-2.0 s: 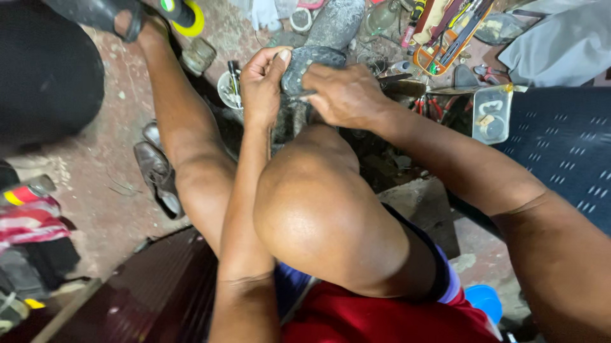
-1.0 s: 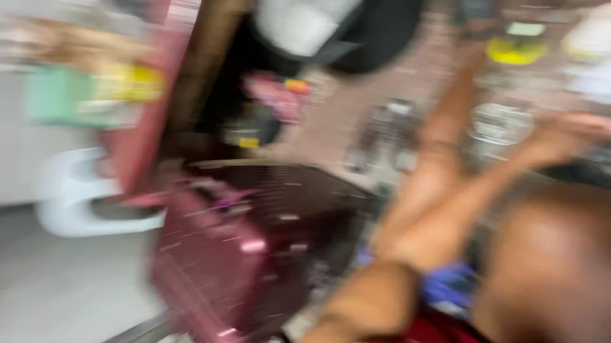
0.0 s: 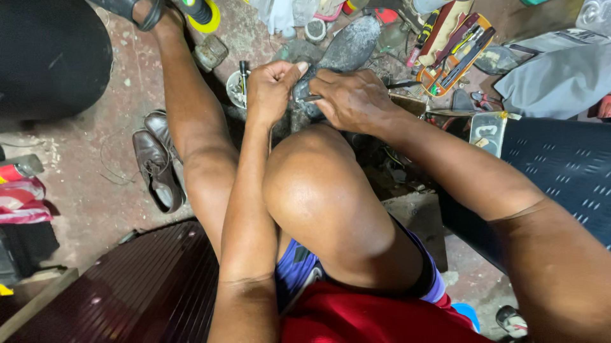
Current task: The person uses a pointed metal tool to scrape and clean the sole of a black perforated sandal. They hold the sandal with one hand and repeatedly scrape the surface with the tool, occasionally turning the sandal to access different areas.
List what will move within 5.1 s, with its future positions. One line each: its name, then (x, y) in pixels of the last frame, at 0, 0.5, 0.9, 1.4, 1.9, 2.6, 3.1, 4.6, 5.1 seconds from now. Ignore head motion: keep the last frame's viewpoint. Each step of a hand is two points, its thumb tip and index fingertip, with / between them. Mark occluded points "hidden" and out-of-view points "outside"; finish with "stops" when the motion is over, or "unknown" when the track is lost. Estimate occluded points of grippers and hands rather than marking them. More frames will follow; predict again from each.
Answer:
black perforated sandal piece: (308, 88) (308, 88) (305, 89) (310, 91) (314, 86) (314, 84) (318, 82) (318, 78) (313, 74)
pointed metal scissors: (320, 96) (324, 84) (323, 86) (397, 74) (329, 94) (332, 87) (333, 85) (330, 87) (328, 77)
left hand: (303, 70)/(300, 83) (301, 62)/(297, 74) (307, 61)/(301, 72) (307, 63)/(305, 71) (304, 59)/(301, 68) (298, 58)/(295, 70) (296, 55)/(290, 66) (288, 53)/(285, 65) (288, 56)/(285, 68)
right hand: (314, 104)/(317, 92) (320, 93)/(322, 78) (319, 92)/(321, 78) (320, 96)/(321, 82) (322, 95)/(330, 83) (326, 95)/(333, 86) (322, 91)/(332, 84) (321, 91)/(331, 81) (325, 85)/(335, 73)

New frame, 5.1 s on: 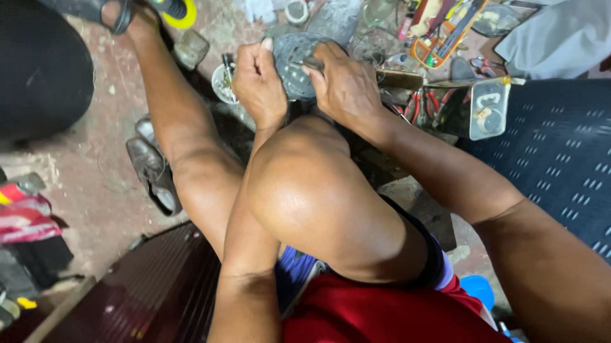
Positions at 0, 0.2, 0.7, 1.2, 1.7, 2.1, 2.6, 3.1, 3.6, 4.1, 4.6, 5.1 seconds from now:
black perforated sandal piece: (298, 63) (303, 63) (311, 57) (305, 60) (305, 58) (304, 63) (306, 63) (262, 77) (190, 238) (245, 272) (233, 256) (326, 124)
pointed metal scissors: (313, 65) (320, 63) (320, 76) (315, 72) (316, 74) (314, 88) (314, 79) (418, 42) (550, 178) (598, 215) (348, 266) (318, 40)
left hand: (269, 46)/(268, 59) (273, 44)/(274, 58) (283, 37)/(284, 57) (272, 41)/(275, 61) (271, 46)/(274, 66) (271, 43)/(275, 62) (274, 46)/(274, 68) (206, 58)/(209, 59) (91, 237)/(130, 226) (123, 278)/(161, 243) (96, 256)/(121, 215) (293, 124)/(279, 94)
right hand: (310, 74)/(320, 59) (310, 73)/(320, 68) (315, 82)/(324, 75) (306, 78)/(314, 72) (305, 82)/(311, 71) (306, 91)/(313, 82) (312, 87)/(319, 77) (379, 54)/(393, 63) (433, 191)/(514, 167) (545, 261)/(536, 184) (304, 255)/(299, 236) (313, 114)/(300, 51)

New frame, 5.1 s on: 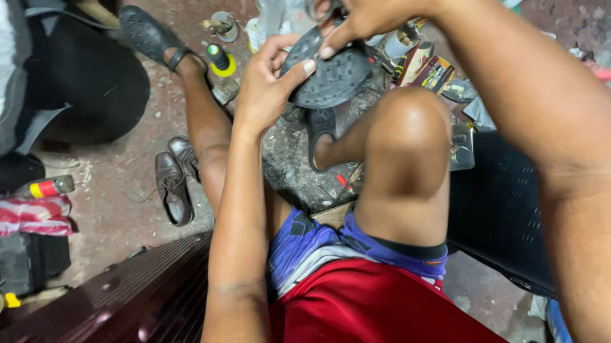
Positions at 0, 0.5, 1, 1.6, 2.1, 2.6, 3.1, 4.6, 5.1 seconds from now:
black perforated sandal piece: (327, 72) (318, 43) (323, 32) (326, 25) (323, 35) (323, 28) (324, 22) (318, 37) (320, 36)
pointed metal scissors: (327, 11) (342, 51) (336, 64) (332, 60) (328, 63) (330, 56) (331, 56) (325, 69) (332, 66)
left hand: (306, 69)/(300, 51) (297, 44)/(286, 40) (309, 35)/(293, 29) (321, 19)/(303, 10) (314, 40)/(298, 32) (319, 28)/(302, 19) (326, 13)/(309, 7) (313, 39)/(299, 34) (316, 38)/(301, 31)
right hand: (320, 54)/(316, 24) (332, 58)/(343, 52) (330, 65)/(334, 66) (322, 60)/(326, 56) (324, 70)/(326, 59) (319, 62)/(326, 55) (313, 61)/(321, 52) (319, 75)/(326, 67) (320, 70)/(329, 66)

